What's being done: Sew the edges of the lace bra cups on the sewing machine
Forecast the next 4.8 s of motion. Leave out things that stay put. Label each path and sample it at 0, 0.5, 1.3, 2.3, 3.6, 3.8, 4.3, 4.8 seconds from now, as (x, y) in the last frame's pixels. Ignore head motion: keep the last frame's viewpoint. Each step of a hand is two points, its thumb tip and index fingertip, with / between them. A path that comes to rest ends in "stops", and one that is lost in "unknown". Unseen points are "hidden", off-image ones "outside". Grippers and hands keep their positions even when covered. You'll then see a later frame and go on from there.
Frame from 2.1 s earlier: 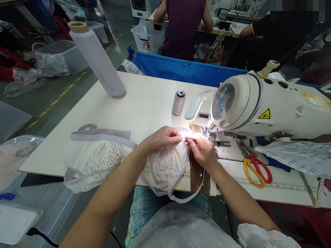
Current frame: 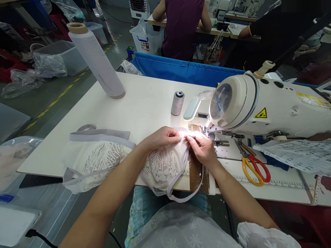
right hand: (188, 138)/(185, 142) (188, 138)/(185, 141) (188, 139)/(183, 140) (186, 135)/(185, 140) (185, 133)/(190, 142) (185, 134)/(191, 142) (185, 134)/(193, 142) (184, 134)/(194, 141)

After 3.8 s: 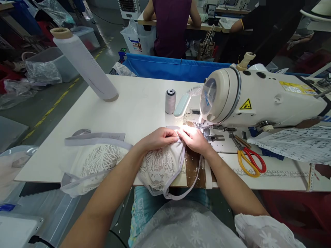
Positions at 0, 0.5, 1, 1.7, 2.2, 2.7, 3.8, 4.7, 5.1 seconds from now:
left hand: (178, 139)/(170, 143) (178, 139)/(170, 142) (179, 139)/(170, 142) (178, 137)/(168, 140) (176, 133)/(167, 137) (175, 132)/(169, 136) (178, 135)/(174, 137) (174, 128)/(170, 134) (173, 127)/(170, 133)
right hand: (179, 131)/(185, 139) (178, 131)/(187, 139) (178, 132)/(188, 138) (179, 130)/(184, 136) (182, 131)/(178, 126) (177, 139)/(171, 137) (180, 142)/(170, 140) (183, 134)/(184, 136) (177, 144)/(178, 148)

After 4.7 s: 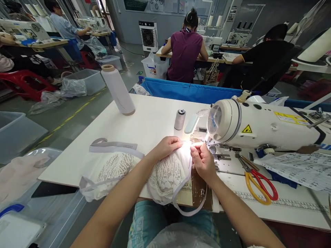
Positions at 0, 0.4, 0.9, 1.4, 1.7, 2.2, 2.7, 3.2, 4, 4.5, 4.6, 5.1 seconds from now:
right hand: (191, 149)/(192, 152) (185, 158)/(186, 162) (188, 158)/(186, 160) (186, 165)/(184, 166) (185, 168)/(182, 169) (185, 165)/(183, 167) (185, 163)/(184, 166) (188, 156)/(187, 158) (187, 156)/(185, 155) stops

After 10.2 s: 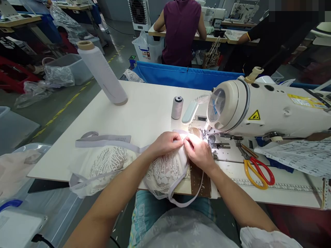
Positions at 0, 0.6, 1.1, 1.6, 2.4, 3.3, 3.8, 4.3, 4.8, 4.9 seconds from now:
right hand: (186, 141)/(184, 144) (189, 137)/(189, 143) (191, 136)/(190, 138) (196, 144)/(196, 146) (192, 144)/(188, 142) (189, 147)/(184, 146) (188, 147)/(183, 148) (187, 145)/(185, 148) (188, 144)/(187, 146) (188, 145)/(188, 146)

